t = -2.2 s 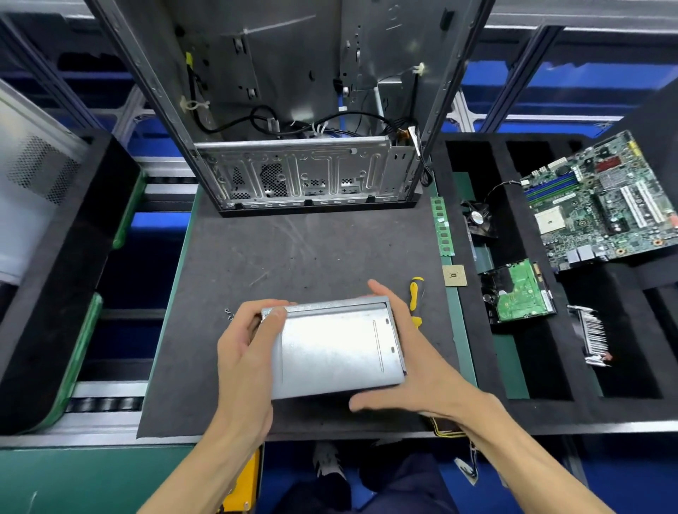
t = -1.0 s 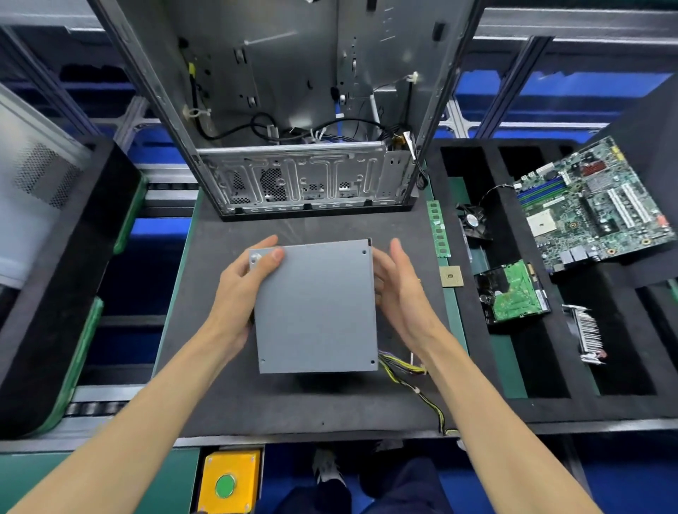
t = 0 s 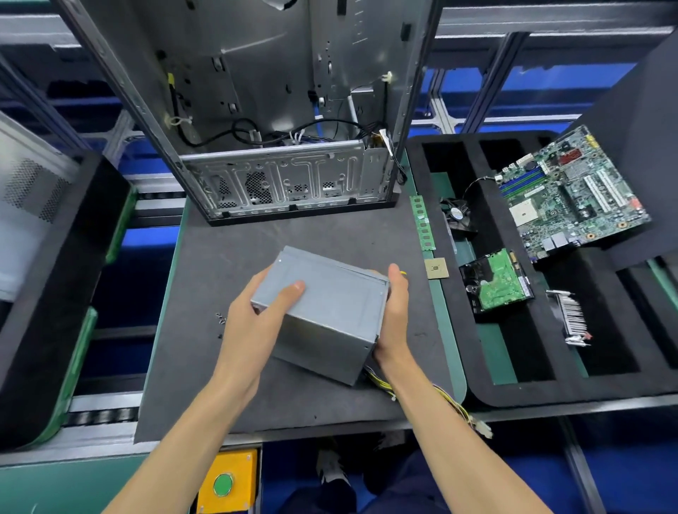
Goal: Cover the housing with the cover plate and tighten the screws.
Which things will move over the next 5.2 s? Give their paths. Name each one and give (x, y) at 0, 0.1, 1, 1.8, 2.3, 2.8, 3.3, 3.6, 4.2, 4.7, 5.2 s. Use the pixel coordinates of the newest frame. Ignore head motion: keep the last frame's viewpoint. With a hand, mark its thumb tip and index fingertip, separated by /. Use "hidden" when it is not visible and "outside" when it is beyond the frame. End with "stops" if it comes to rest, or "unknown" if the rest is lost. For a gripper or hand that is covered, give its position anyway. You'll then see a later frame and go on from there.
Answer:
gray metal power supply with cover plate and cables: (321, 313) (316, 315) (320, 328) (314, 332) (314, 331) (318, 330) (315, 328) (315, 333) (301, 339) stops
left hand: (301, 285)/(296, 264) (293, 300)/(290, 271) (326, 346)/(323, 279) (369, 334)/(356, 300) (360, 345)/(347, 296) (369, 357)/(346, 297) (333, 392)/(334, 302) (334, 390)/(328, 301) (265, 334)/(238, 318) (258, 348)/(243, 328) (261, 327)/(242, 305)
right hand: (380, 262)/(352, 282) (378, 267)/(347, 291) (362, 272)/(361, 314) (364, 278)/(366, 304) (362, 279)/(366, 303) (362, 276)/(366, 304) (360, 270)/(366, 305) (356, 268)/(360, 309) (358, 303)/(353, 270) (366, 295)/(346, 274) (344, 320)/(338, 284)

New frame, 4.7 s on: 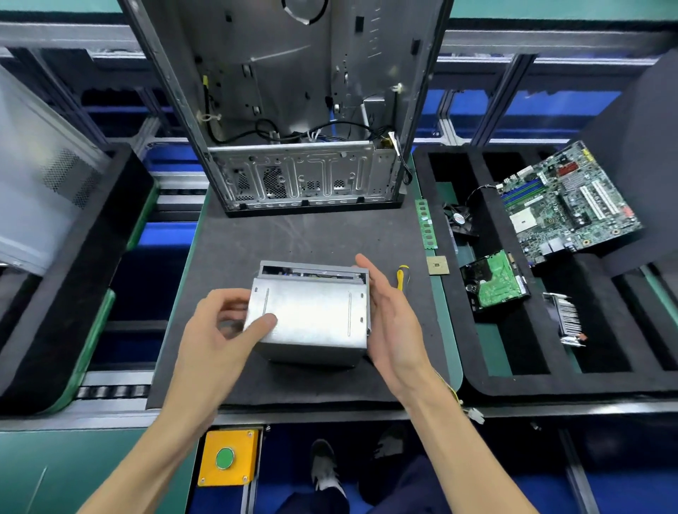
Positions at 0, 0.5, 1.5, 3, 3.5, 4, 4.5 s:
gray metal power supply with cover plate and cables: (310, 313) (310, 312) (308, 310) (311, 310) (310, 313) (292, 319) (294, 317)
left hand: (270, 318)/(258, 299) (275, 298)/(258, 279) (267, 291)/(261, 272) (288, 293)/(274, 266) (294, 359)/(276, 276) (283, 360)/(275, 280) (288, 356)/(273, 282)
right hand: (371, 277)/(354, 259) (351, 298)/(346, 266) (345, 294)/(339, 271) (349, 281)/(343, 271) (338, 288)/(340, 273) (296, 356)/(283, 286) (294, 357)/(284, 277)

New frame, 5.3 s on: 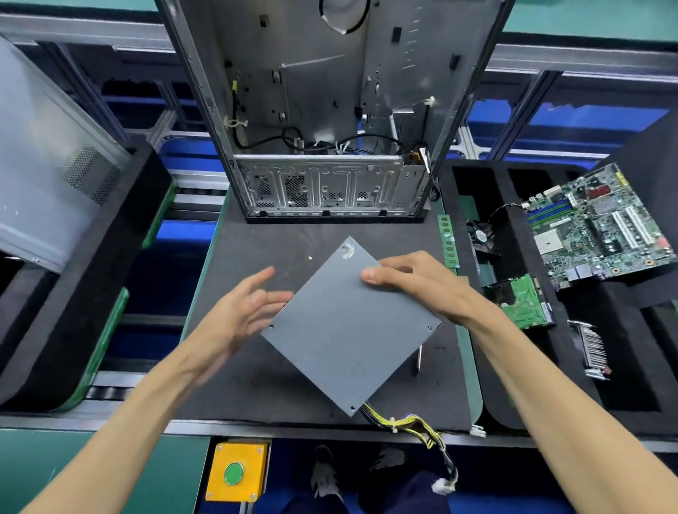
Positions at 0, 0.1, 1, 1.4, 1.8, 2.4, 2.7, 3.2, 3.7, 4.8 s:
gray metal power supply with cover plate and cables: (351, 326) (355, 324) (412, 313) (445, 312) (382, 317) (330, 341) stops
yellow and gray screwdriver: (420, 358) (420, 358) (420, 358) (420, 358) (420, 358) (420, 358) (423, 304) (400, 258) (335, 259) (348, 251)
small black screw: hidden hidden hidden (247, 326) (247, 326) (247, 326) (247, 326) (247, 326) (246, 329) (291, 283)
left hand: (272, 294)/(275, 268) (288, 325)/(288, 293) (363, 293)/(366, 306) (388, 283)/(396, 308) (346, 276)/(353, 298) (294, 305)/(287, 329) (272, 306)/(279, 338) (228, 321)/(238, 315) (245, 331)/(248, 329) (285, 289)/(289, 277)
right hand: (361, 273)/(364, 291) (367, 273)/(372, 298) (439, 268)/(418, 277) (489, 267)/(455, 283) (431, 287)/(406, 301) (375, 309)/(383, 347) (407, 296)/(417, 313) (407, 256)/(391, 256) (345, 268)/(343, 260) (355, 254)/(358, 258)

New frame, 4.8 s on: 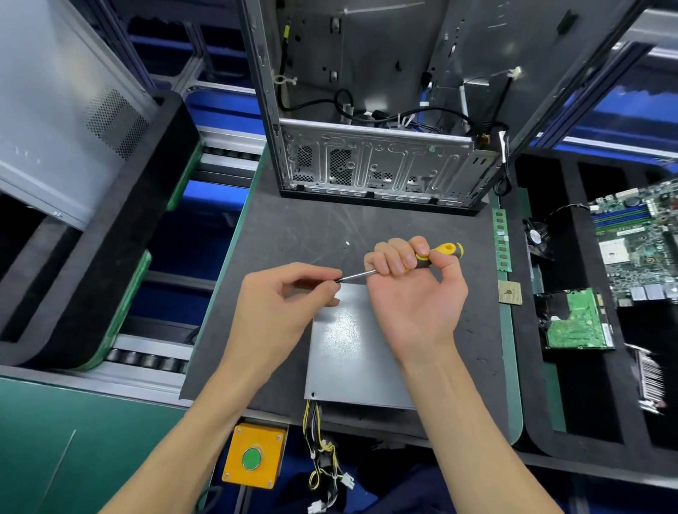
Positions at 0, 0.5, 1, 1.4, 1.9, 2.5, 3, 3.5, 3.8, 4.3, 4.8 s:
yellow and gray screwdriver: (424, 258) (390, 218) (359, 228) (332, 231) (315, 240) (357, 258) (324, 242) (326, 247) (333, 231) (333, 245) (335, 249)
small black screw: (339, 280) (332, 275) (324, 282) (322, 283) (324, 286) stops
left hand: (331, 285)/(338, 273) (329, 314)/(311, 267) (331, 320)/(321, 280) (332, 322)/(320, 283) (323, 237)/(335, 220) (348, 247)/(365, 227) (361, 215)/(314, 209) (362, 222)/(302, 222) (348, 232)/(354, 204) (345, 236)/(359, 230) (341, 251)/(366, 232)
right hand: (415, 253)/(418, 259) (378, 224)/(384, 228) (345, 241)/(351, 243) (326, 236)/(317, 234) (315, 240)/(299, 245) (328, 275)/(356, 284) (308, 261)/(364, 272) (320, 271)/(346, 272) (319, 256)/(348, 278) (323, 266)/(348, 273) (319, 264)/(351, 277)

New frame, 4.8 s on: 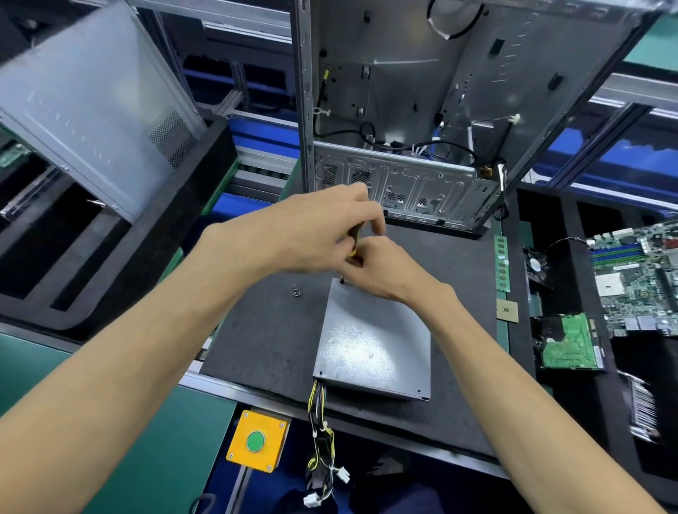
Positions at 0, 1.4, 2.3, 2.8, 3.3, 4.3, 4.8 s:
yellow and gray screwdriver: (353, 243) (356, 229) (359, 234) (348, 236) (365, 228) (481, 277) (547, 263)
small black screw: hidden hidden hidden hidden (295, 286) (386, 250) (476, 228)
left hand: (358, 243)/(379, 231) (368, 234)/(376, 220) (376, 228)/(384, 216) (360, 224)/(383, 210) (304, 247)/(316, 244) (383, 254)/(383, 253) (466, 230)/(468, 232)
right hand: (336, 262)/(363, 275) (331, 258)/(358, 274) (332, 262)/(364, 279) (332, 261)/(365, 279) (345, 248)/(371, 268) (449, 258)/(450, 284) (509, 234)/(498, 264)

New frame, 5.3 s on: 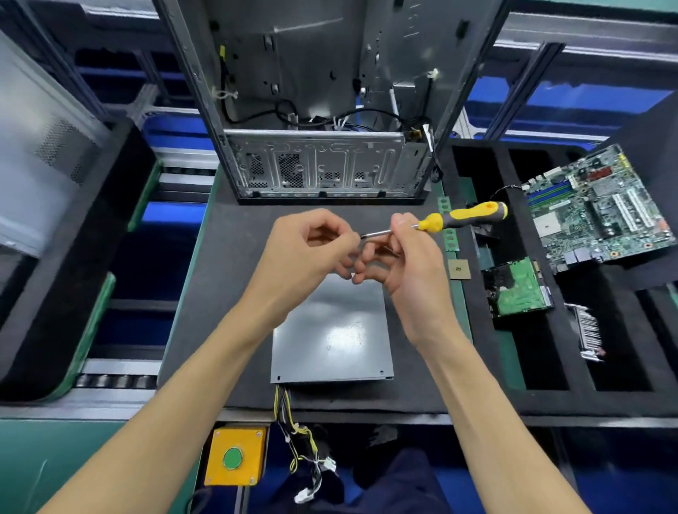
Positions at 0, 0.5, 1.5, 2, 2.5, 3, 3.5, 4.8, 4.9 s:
yellow and gray screwdriver: (450, 219) (374, 251) (407, 307) (390, 313) (414, 343) (396, 333) (401, 337) (415, 317) (421, 312)
small black screw: (361, 236) (296, 305) (383, 375) (392, 383) stops
left hand: (348, 243)/(350, 248) (291, 310)/(288, 314) (377, 371)/(377, 369) (345, 350)/(377, 344) (433, 362)/(426, 352) (408, 336)/(444, 300) (411, 344)/(434, 334) (364, 325)/(387, 319) (367, 348)/(373, 346)
right hand: (390, 218)/(389, 249) (322, 273)/(318, 308) (380, 341)/(403, 373) (373, 350)/(396, 373) (387, 371)/(422, 382) (367, 353)/(423, 371) (371, 355)/(416, 375) (376, 336)/(421, 355) (381, 330)/(426, 350)

